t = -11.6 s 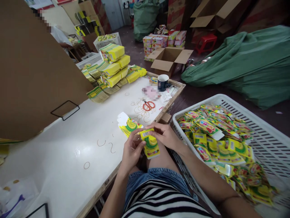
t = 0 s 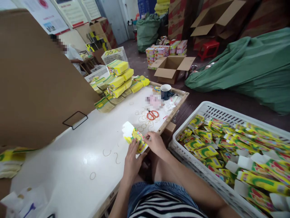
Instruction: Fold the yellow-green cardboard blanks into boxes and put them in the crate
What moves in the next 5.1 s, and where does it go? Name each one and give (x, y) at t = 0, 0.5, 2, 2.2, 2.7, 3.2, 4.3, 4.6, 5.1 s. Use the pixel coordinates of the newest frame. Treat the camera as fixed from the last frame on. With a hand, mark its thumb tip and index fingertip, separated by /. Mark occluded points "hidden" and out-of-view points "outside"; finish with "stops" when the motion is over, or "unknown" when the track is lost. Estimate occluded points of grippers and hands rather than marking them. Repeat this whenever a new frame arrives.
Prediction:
yellow-green cardboard box: (137, 138) (140, 142) (157, 163) (157, 159) (157, 154) (159, 153) hidden hidden hidden
yellow-green cardboard box: hidden hidden (134, 137) (134, 137) (134, 137) (134, 137) (134, 137) (140, 141) (140, 152)
left hand: (144, 153)/(140, 141) (131, 145)/(134, 137) (155, 162)/(148, 144) (155, 158)/(149, 140) (156, 155)/(151, 141) (159, 155)/(156, 140) (143, 145)/(139, 137) (139, 149)/(138, 139) (135, 151)/(143, 146)
right hand: (142, 137)/(144, 140) (148, 140)/(148, 140) (157, 148)/(156, 152) (160, 141)/(156, 134) (155, 148)/(153, 140) (161, 148)/(159, 140) (179, 134)/(178, 130) (145, 138)/(146, 139) (147, 147)/(148, 145)

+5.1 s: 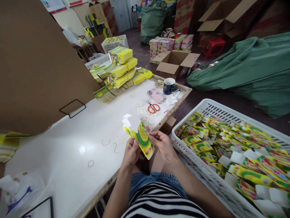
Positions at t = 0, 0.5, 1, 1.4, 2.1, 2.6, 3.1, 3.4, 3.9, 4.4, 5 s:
yellow-green cardboard box: (144, 140) (147, 139) (155, 153) (158, 149) (170, 144) hidden hidden hidden hidden hidden hidden
yellow-green cardboard box: hidden (132, 126) (132, 126) (132, 126) (132, 126) (138, 130) (140, 142) (142, 139) (146, 142) (154, 154) (153, 150)
left hand: (137, 140)/(144, 136) (146, 141)/(135, 129) (152, 152)/(147, 135) (155, 148)/(152, 138) (159, 147)/(155, 134) (137, 140)/(137, 135) (140, 146)/(145, 139) (142, 140)/(141, 135) (146, 144)/(136, 132) (152, 153)/(145, 134) (153, 149)/(150, 136)
right hand: (148, 137)/(149, 135) (151, 142)/(153, 137) (158, 141)/(157, 145) (161, 138)/(156, 133) (175, 136)/(171, 132) (142, 128)/(143, 129) (146, 142)/(146, 139) (149, 142)/(151, 145) (150, 144)/(151, 132) (156, 140)/(151, 134) (154, 143)/(151, 135)

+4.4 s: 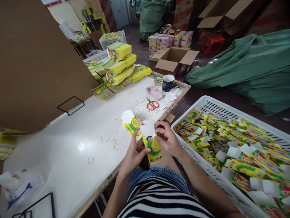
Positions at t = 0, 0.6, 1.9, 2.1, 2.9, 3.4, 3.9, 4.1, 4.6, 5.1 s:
yellow-green cardboard box: (131, 123) (131, 123) (130, 126) (131, 127) (141, 133) (152, 148) (157, 147) (157, 143) (156, 142) (181, 130)
left hand: (151, 148)/(144, 131) (152, 145)/(149, 132) (134, 138)/(131, 130) (130, 137)/(125, 129) (141, 136)/(136, 129) (149, 148)/(145, 135) (154, 148)/(152, 136) (153, 145)/(152, 133) (154, 143)/(149, 131) (146, 139)/(142, 128)
right hand: (155, 136)/(150, 130) (153, 139)/(150, 131) (138, 128)/(139, 128) (141, 127)/(142, 128) (148, 139)/(149, 142) (155, 138)/(151, 133) (164, 130)/(157, 126) (157, 140)/(152, 131) (156, 136)/(153, 128) (178, 127)/(176, 124)

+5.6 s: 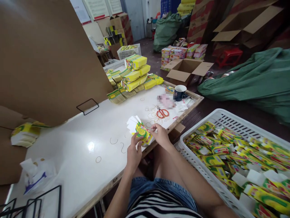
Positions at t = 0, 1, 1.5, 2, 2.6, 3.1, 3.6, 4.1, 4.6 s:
yellow-green cardboard box: (142, 133) (148, 140) (151, 141) (161, 157) (164, 150) (166, 151) hidden hidden hidden
yellow-green cardboard box: hidden hidden (142, 127) (142, 127) (142, 127) (142, 127) (142, 127) (146, 136) (153, 140)
left hand: (141, 141)/(141, 135) (143, 140)/(148, 135) (151, 144)/(140, 132) (157, 155)/(153, 140) (161, 151)/(160, 138) (164, 149)/(162, 137) (149, 141)/(146, 133) (139, 139)/(137, 131) (149, 139)/(149, 137)
right hand: (148, 130)/(149, 130) (152, 142)/(152, 141) (156, 146)/(155, 138) (163, 145)/(163, 150) (164, 144)/(161, 138) (165, 142)/(162, 138) (162, 133)/(162, 130) (154, 136)/(154, 134) (156, 144)/(157, 147)

